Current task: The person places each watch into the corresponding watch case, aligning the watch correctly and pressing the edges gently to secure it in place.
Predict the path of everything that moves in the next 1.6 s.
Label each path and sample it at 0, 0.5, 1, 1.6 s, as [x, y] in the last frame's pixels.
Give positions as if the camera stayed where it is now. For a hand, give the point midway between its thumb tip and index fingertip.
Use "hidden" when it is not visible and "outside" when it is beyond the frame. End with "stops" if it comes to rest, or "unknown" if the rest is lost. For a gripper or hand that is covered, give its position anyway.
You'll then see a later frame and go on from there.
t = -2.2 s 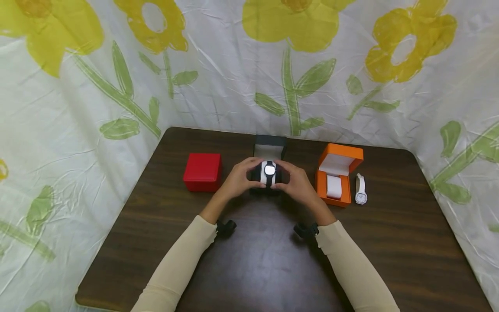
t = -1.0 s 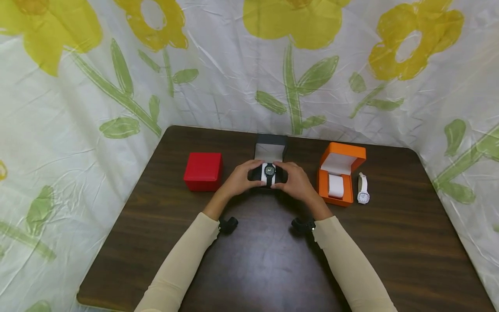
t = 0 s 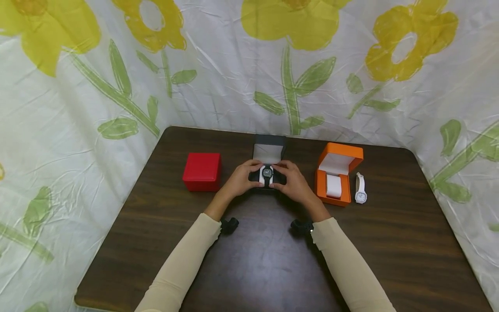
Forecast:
left hand: [260, 174] [260, 174] [254, 177] [252, 179]
right hand: [268, 175] [268, 175] [273, 170] [286, 127]

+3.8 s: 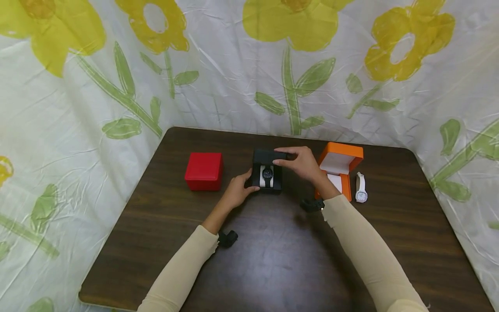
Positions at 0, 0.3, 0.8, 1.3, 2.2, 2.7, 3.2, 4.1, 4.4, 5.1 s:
left hand: [253, 177] [253, 178] [254, 177] [253, 177] [251, 177] [250, 171] [258, 167] [300, 175] [310, 179] [324, 182]
right hand: [271, 156] [270, 161] [269, 173] [268, 178] [267, 179] [270, 177] [287, 178] [338, 189] [357, 186] [369, 191]

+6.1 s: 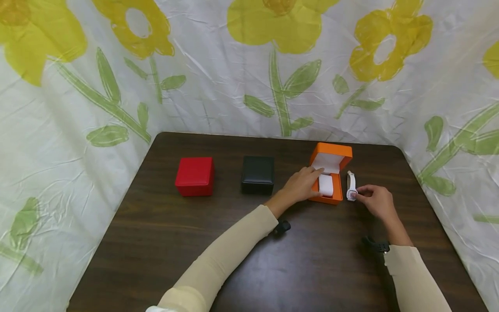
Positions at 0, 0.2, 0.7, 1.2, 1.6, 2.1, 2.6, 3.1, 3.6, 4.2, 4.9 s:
white watch: [352, 190] [351, 190] [357, 186] [362, 182] [362, 183] [363, 184] [356, 183] [345, 183] [333, 184] [323, 187] [316, 184]
white watch cushion: [326, 185] [326, 185] [326, 185] [326, 184] [326, 184] [328, 182] [322, 185] [318, 185] [317, 187] [313, 186] [310, 180]
left hand: [321, 182] [320, 182] [320, 185] [320, 188] [320, 184] [324, 184] [319, 184] [314, 185] [314, 186] [311, 185] [306, 181]
right hand: [352, 193] [352, 193] [357, 189] [361, 185] [360, 186] [361, 185] [357, 183] [349, 180] [335, 180] [326, 183] [320, 182]

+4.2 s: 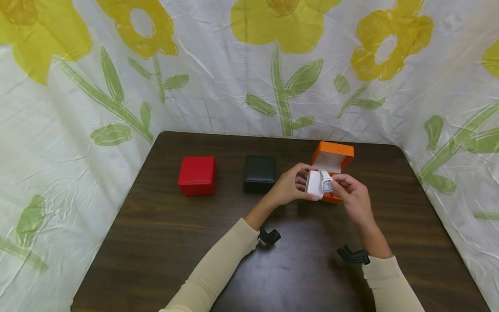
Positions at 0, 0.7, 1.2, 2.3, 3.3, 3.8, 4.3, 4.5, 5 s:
white watch: [327, 184] [321, 182] [317, 180] [317, 177] [316, 183] [315, 185] [312, 185] stops
white watch cushion: [315, 184] [312, 178] [309, 176] [310, 177] [309, 184] [309, 186] stops
left hand: [313, 184] [308, 179] [304, 176] [305, 177] [304, 183] [302, 185] stops
right hand: [328, 181] [322, 180] [319, 183] [318, 179] [313, 186] [312, 189] stops

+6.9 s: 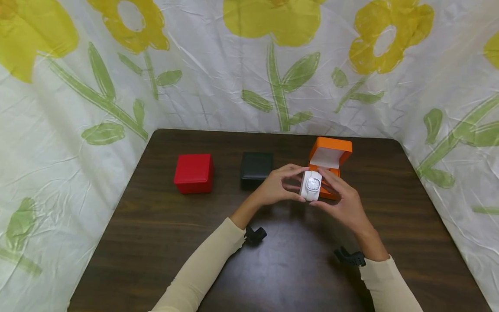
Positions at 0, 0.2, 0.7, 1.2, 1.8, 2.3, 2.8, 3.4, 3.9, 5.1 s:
white watch: [312, 185] [316, 183] [326, 179] [333, 175] [330, 177] [328, 175] stops
white watch cushion: [310, 185] [314, 184] [324, 180] [331, 178] [328, 179] stops
left hand: [303, 184] [308, 183] [317, 179] [323, 176] [321, 177] [319, 176] [320, 177] [319, 178] [319, 178] [313, 177]
right hand: [314, 188] [317, 186] [328, 182] [333, 179] [331, 180] [330, 178] [329, 179] [328, 180] [328, 179] [356, 154]

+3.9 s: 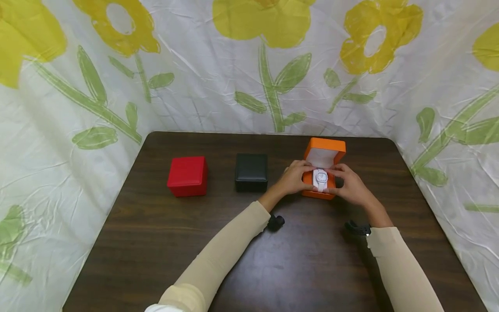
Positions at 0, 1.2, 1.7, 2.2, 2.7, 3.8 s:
right hand: [322, 180] [349, 154] [335, 137] [330, 146] [330, 154] [328, 173]

